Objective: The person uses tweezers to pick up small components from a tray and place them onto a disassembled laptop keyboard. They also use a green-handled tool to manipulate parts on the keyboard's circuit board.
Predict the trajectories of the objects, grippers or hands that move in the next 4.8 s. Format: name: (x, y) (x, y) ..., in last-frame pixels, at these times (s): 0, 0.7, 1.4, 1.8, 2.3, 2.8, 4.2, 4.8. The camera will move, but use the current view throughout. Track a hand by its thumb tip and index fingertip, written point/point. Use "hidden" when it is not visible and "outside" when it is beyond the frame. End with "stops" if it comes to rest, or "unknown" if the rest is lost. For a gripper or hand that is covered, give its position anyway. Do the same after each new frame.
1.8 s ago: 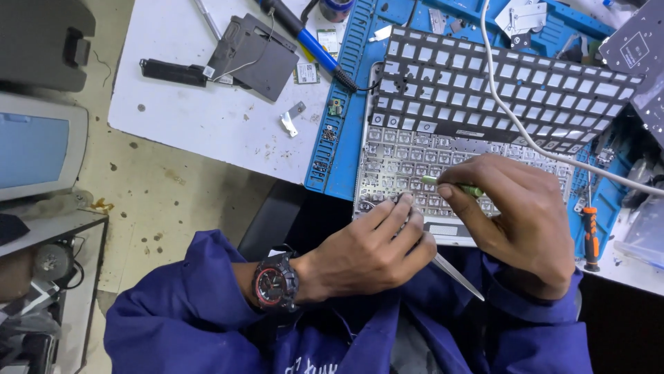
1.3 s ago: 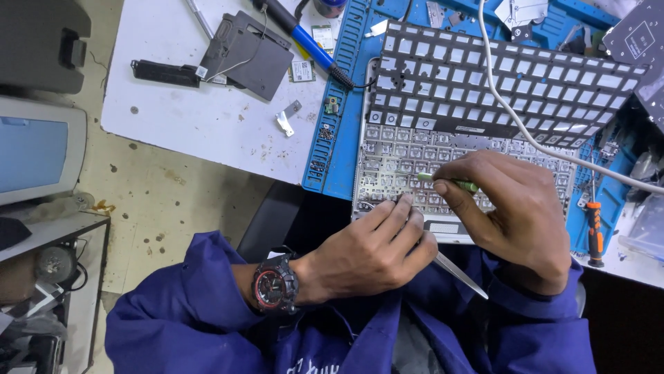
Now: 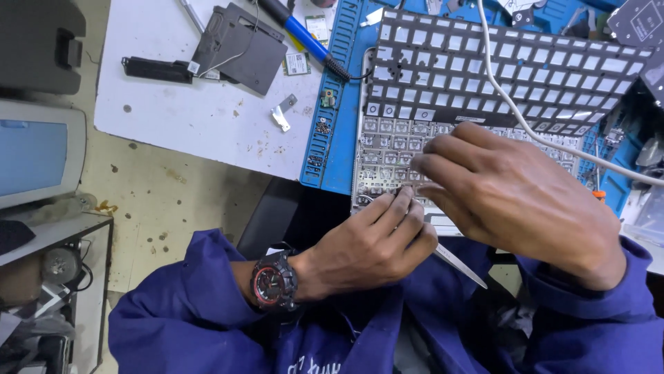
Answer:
green-handled screwdriver: hidden hidden hidden (436, 180) (498, 274) (521, 219) (538, 266) (543, 268)
metal tweezers: (444, 255) (442, 257) (443, 255) (444, 258) (484, 285) (503, 202) (504, 235) (513, 236)
left hand: (429, 231)/(422, 227) (427, 230)/(418, 229) (430, 231)/(420, 227) (433, 231)/(421, 229) (440, 258)/(458, 251) (413, 193)/(420, 158) (408, 190)/(403, 192) (284, 144)/(319, 127)
right hand: (420, 192)/(424, 172) (438, 185)/(400, 159) (437, 183)/(419, 163) (451, 196)/(448, 178) (483, 281)/(475, 255) (481, 208)/(488, 188) (486, 246)/(488, 227) (507, 247)/(505, 206)

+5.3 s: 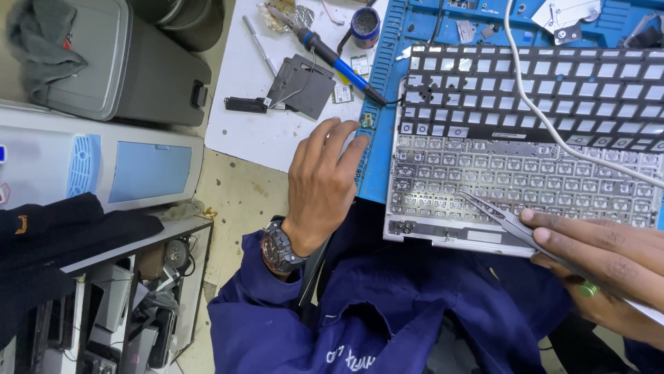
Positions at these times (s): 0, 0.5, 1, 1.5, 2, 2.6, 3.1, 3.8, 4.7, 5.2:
green-handled screwdriver: (587, 289) (559, 277) (530, 264) (441, 203) (434, 200) (442, 199) (448, 197) (436, 199) (512, 270) (528, 315)
metal tweezers: (560, 256) (530, 351) (475, 295) (466, 288) (467, 286) (463, 284) (462, 287) (465, 286) (468, 290) (534, 302)
left hand: (332, 152)/(362, 137) (469, 290)/(472, 285) (454, 275)/(451, 267) (445, 271)/(447, 260) (448, 270)/(446, 259) (445, 267)/(443, 258) (442, 271)/(444, 259) (444, 270)/(446, 259) (427, 268)/(436, 251) (442, 254)/(439, 245)
right hand: (561, 298)/(531, 233) (481, 336)/(477, 305) (505, 276)/(495, 236) (468, 219)/(453, 211) (455, 214)/(446, 209) (442, 216)/(484, 221) (442, 209)/(500, 205) (438, 220)/(445, 199) (488, 278)/(476, 245) (480, 290)/(481, 265)

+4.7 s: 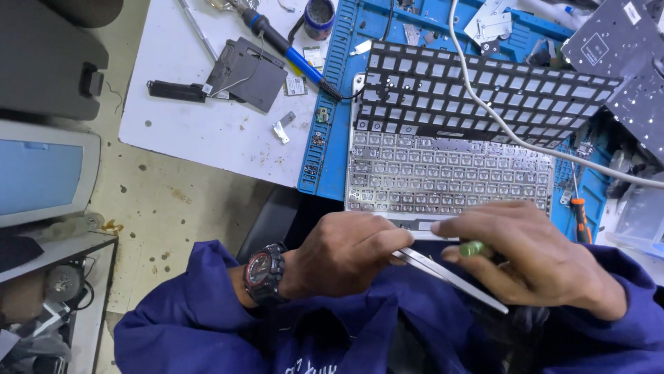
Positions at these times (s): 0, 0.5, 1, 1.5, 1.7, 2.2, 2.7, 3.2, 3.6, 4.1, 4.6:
green-handled screwdriver: (472, 249) (494, 287) (471, 223) (459, 221) (459, 223) (459, 220) (458, 220) (455, 226) (452, 226) (452, 228) (447, 227)
metal tweezers: (441, 272) (497, 275) (473, 214) (464, 214) (463, 216) (464, 213) (464, 214) (463, 220) (459, 221) (459, 222) (450, 222)
left hand: (402, 256)/(407, 239) (411, 242)/(405, 233) (401, 219)/(397, 166) (399, 216)/(397, 164) (393, 205)/(395, 165) (390, 200)/(398, 168) (388, 198)/(398, 169) (372, 188)/(399, 168) (367, 190)/(398, 169) (372, 189)/(390, 183) (388, 200)/(389, 197)
right hand: (451, 260)/(440, 229) (451, 271)/(448, 248) (435, 219)/(438, 194) (428, 215)/(428, 196) (429, 216)/(427, 197) (429, 215)/(428, 194) (428, 213)/(428, 196) (425, 220)/(425, 200) (426, 220)/(421, 203) (424, 223)/(421, 205) (432, 223)/(426, 203)

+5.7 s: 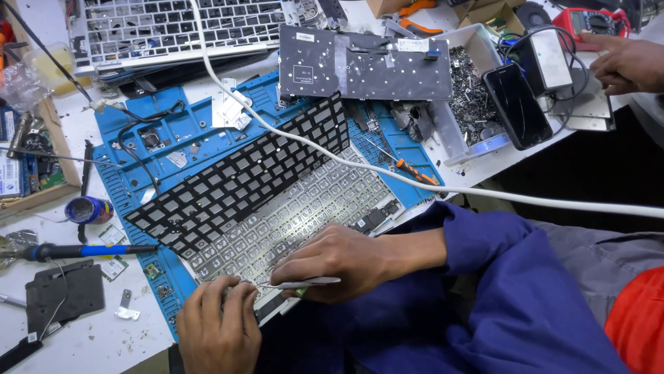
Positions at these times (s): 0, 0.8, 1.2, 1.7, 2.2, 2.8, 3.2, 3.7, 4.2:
green-handled screwdriver: (299, 292) (297, 283) (299, 280) (304, 276) (318, 249) (319, 255) (318, 260) (330, 231) (342, 201)
metal tweezers: (296, 284) (301, 272) (303, 271) (306, 266) (319, 235) (319, 242) (315, 251) (354, 309) (253, 277)
left hand: (253, 288)/(248, 289) (213, 298)/(235, 278) (220, 297)/(234, 281) (233, 293)/(238, 292) (184, 317)/(198, 301) (135, 312)/(153, 286) (152, 303)/(157, 288) (323, 321)/(322, 286) (258, 262)/(265, 250)
right hand: (287, 295)/(274, 284) (282, 284)/(269, 281) (285, 285)/(268, 278) (290, 282)/(267, 277) (294, 268)/(280, 259) (296, 274)/(281, 262) (298, 278)/(280, 262) (347, 314)/(354, 293) (338, 212)/(332, 202)

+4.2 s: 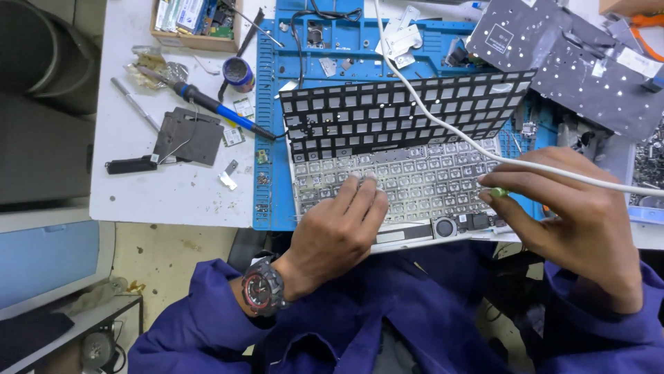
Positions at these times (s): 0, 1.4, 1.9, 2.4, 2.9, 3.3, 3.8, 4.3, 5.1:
green-handled screwdriver: (497, 192) (456, 156) (438, 195) (403, 213) (386, 219) (311, 195) (292, 179) (292, 178) hidden
metal tweezers: (358, 215) (359, 200) (290, 135) (295, 147) (302, 148) (298, 140) (302, 138) (299, 139) (295, 140)
black perforated keyboard backing sheet: (405, 116) (405, 116) (405, 116) (406, 113) (407, 114) (400, 110) (388, 110) (387, 110) (384, 115)
left hand: (372, 204)/(380, 196) (347, 184)/(361, 170) (305, 139)/(277, 78) (290, 150)/(293, 137) (305, 136)/(287, 137) (292, 140)/(287, 114) (282, 143)/(277, 79) (283, 150)/(280, 83) (280, 149)/(280, 83)
right hand: (484, 200)/(485, 187) (479, 170)/(469, 156) (470, 220)/(454, 198) (435, 232)/(419, 222) (419, 245)/(402, 228) (325, 209)/(334, 205) (312, 177)/(299, 175) (304, 181)/(300, 178) (319, 177)/(292, 187)

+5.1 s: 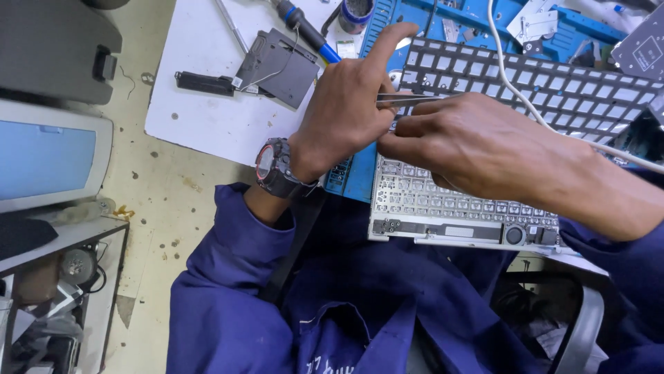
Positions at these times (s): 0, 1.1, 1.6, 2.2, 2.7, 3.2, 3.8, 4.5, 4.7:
green-handled screwdriver: hidden (403, 143) (407, 144) (404, 147) (427, 146) (463, 154) (460, 170) (516, 153) (497, 163)
metal tweezers: (403, 100) (405, 98) (400, 100) (357, 101) (362, 120) (365, 124) (440, 165) (482, 163) (474, 168)
left hand: (377, 106)/(415, 28) (382, 103)/(406, 49) (396, 102)/(402, 93) (385, 106)/(387, 103) (384, 116)/(399, 110) (375, 129)/(405, 125) (393, 160)/(406, 140) (399, 148)/(407, 145) (393, 138)/(403, 137)
right hand: (421, 148)/(390, 152) (419, 151)/(406, 143) (421, 154)/(416, 151) (416, 155)/(411, 151) (422, 154)/(409, 141) (425, 170)/(420, 132) (417, 174)/(421, 162) (479, 153)/(466, 148) (438, 204)/(444, 154)

